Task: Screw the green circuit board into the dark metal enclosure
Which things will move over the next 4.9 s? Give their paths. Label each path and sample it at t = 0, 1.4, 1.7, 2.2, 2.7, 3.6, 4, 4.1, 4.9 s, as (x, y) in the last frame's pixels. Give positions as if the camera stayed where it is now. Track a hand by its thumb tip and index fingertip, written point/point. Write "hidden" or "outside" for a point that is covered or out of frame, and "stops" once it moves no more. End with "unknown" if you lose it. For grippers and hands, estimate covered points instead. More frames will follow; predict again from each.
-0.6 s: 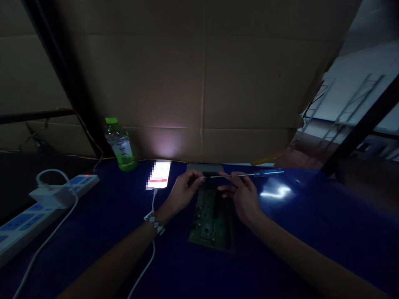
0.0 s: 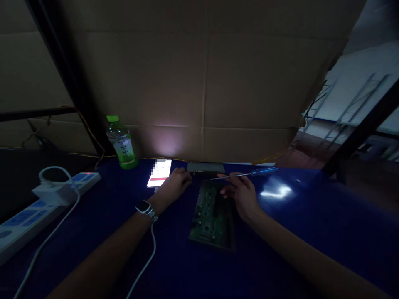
blue-handled screwdriver: (248, 174) (251, 161) (245, 157) (222, 149) (222, 150) (224, 148) (220, 148) stops
green circuit board: (211, 216) (211, 216) (219, 217) stops
dark metal enclosure: (213, 218) (212, 217) (221, 216) (221, 217) (221, 217) stops
left hand: (189, 181)/(192, 184) (220, 183)/(224, 186) (210, 182)/(212, 186) (212, 178)/(221, 178) (216, 178)/(222, 178) (216, 179)/(217, 179) stops
right hand: (230, 172)/(233, 176) (234, 167)/(237, 166) (226, 167)/(228, 164) (213, 160)/(209, 160) (213, 160)/(210, 160) (219, 152)/(222, 156) (215, 152)/(215, 156) (216, 152)/(216, 157) (216, 153)/(220, 154)

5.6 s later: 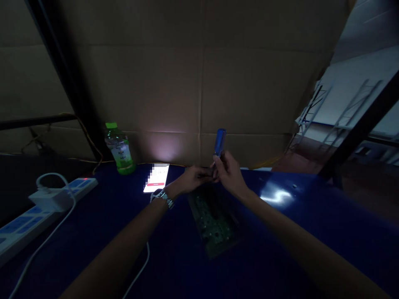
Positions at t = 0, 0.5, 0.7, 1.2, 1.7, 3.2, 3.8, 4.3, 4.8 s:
blue-handled screwdriver: (217, 154) (216, 154) (215, 154) (214, 154) (213, 154) (220, 153) (239, 172) (241, 175) (244, 177)
left hand: (213, 181)/(217, 183) (215, 178)/(212, 183) (215, 177)/(208, 183) (213, 181)/(212, 185) (212, 182)/(212, 184) (198, 189)/(204, 187) (203, 184)/(205, 187) (201, 198)/(202, 201) (205, 194)/(205, 196)
right hand: (213, 158)/(215, 162) (209, 164)/(210, 169) (209, 165)/(212, 167) (208, 166)/(210, 166) (209, 166)/(209, 166) (214, 164)/(214, 168) (222, 181)/(233, 177) (224, 180)/(232, 180) (225, 180)/(232, 182)

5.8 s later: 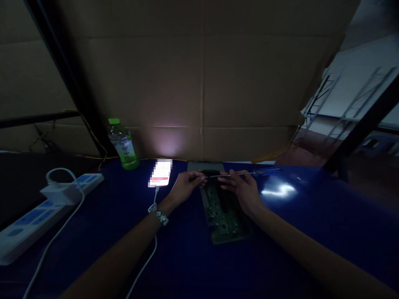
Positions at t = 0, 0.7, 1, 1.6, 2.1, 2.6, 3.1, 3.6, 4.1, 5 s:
blue-handled screwdriver: (248, 174) (248, 175) (248, 174) (244, 172) (244, 167) (226, 177) (226, 177) (223, 174) stops
green circuit board: (224, 213) (224, 213) (224, 213) (224, 213) (224, 213) (224, 213) (224, 213) (214, 209) (210, 210) (207, 210)
dark metal enclosure: (226, 212) (226, 212) (226, 212) (221, 210) (220, 209) (219, 209) (220, 208) (218, 217) (215, 219) (221, 217)
left hand: (206, 177)/(206, 179) (190, 180)/(194, 180) (193, 183)/(195, 179) (190, 180)/(195, 181) (199, 179)/(203, 176) (200, 181)/(207, 185) (201, 179)/(207, 181) (202, 181)/(206, 180) (207, 172)/(204, 183) (206, 170)/(206, 179)
right hand: (230, 170)/(233, 174) (229, 171)/(231, 176) (229, 171)/(231, 176) (224, 170)/(228, 175) (231, 163)/(232, 172) (225, 180)/(229, 188) (225, 176)/(227, 179) (216, 201)/(222, 202) (212, 197)/(217, 201) (210, 198)/(215, 203)

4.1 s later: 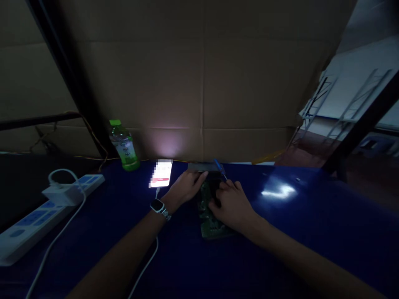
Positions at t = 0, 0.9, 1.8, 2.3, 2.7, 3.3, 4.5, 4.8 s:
green circuit board: (211, 210) (209, 209) (210, 185) (213, 188) (216, 182) (219, 182) (215, 186) (224, 185)
left hand: (207, 173)/(205, 183) (206, 171)/(206, 179) (216, 204)/(218, 165) (207, 188)/(207, 154) (201, 183)/(200, 147) (202, 179)/(196, 141) (200, 160)/(204, 167) (205, 170)/(211, 176)
right hand: (213, 198)/(218, 202) (210, 198)/(216, 203) (219, 190)/(213, 185) (220, 191)/(210, 188) (224, 176)/(228, 186) (230, 185)/(222, 174) (225, 183)/(233, 178) (226, 179)/(232, 175)

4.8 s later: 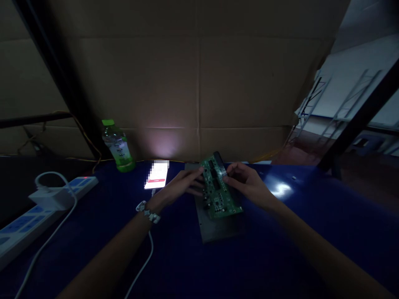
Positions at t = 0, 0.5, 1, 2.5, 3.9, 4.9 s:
green circuit board: (219, 187) (207, 186) (205, 183) (215, 179) (211, 173) (219, 194)
left hand: (202, 170)/(208, 176) (203, 167)/(216, 175) (196, 160)/(213, 166) (215, 190)/(218, 167) (197, 177)/(192, 139) (211, 176)/(208, 160)
right hand: (223, 179)/(229, 175) (215, 195)/(214, 175) (216, 182)/(217, 180) (217, 184)/(217, 183) (225, 181)/(223, 185) (218, 192)/(218, 185)

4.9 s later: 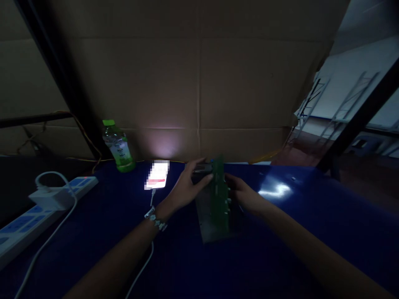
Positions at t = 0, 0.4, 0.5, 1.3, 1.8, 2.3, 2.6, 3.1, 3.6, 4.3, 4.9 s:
green circuit board: (219, 194) (216, 188) (219, 187) (204, 188) (219, 184) (205, 186) (213, 187) (211, 184) (214, 190) (215, 186) (226, 202)
left hand: (211, 177)/(208, 161) (201, 167)/(204, 176) (203, 169)/(209, 177) (198, 162)/(213, 171) (200, 164)/(210, 167) (201, 166)/(213, 173) (210, 171)/(214, 160) (214, 205)/(215, 165) (208, 195)/(206, 156) (201, 180)/(200, 146) (218, 186)/(210, 156)
right hand: (219, 193)/(218, 186) (224, 180)/(232, 176) (224, 180)/(231, 175) (217, 182)/(220, 185) (223, 175)/(229, 182) (214, 187)/(211, 185) (214, 187)/(213, 188) (219, 191)/(213, 185) (220, 181)/(216, 182) (229, 186)/(221, 181) (222, 198)/(216, 190)

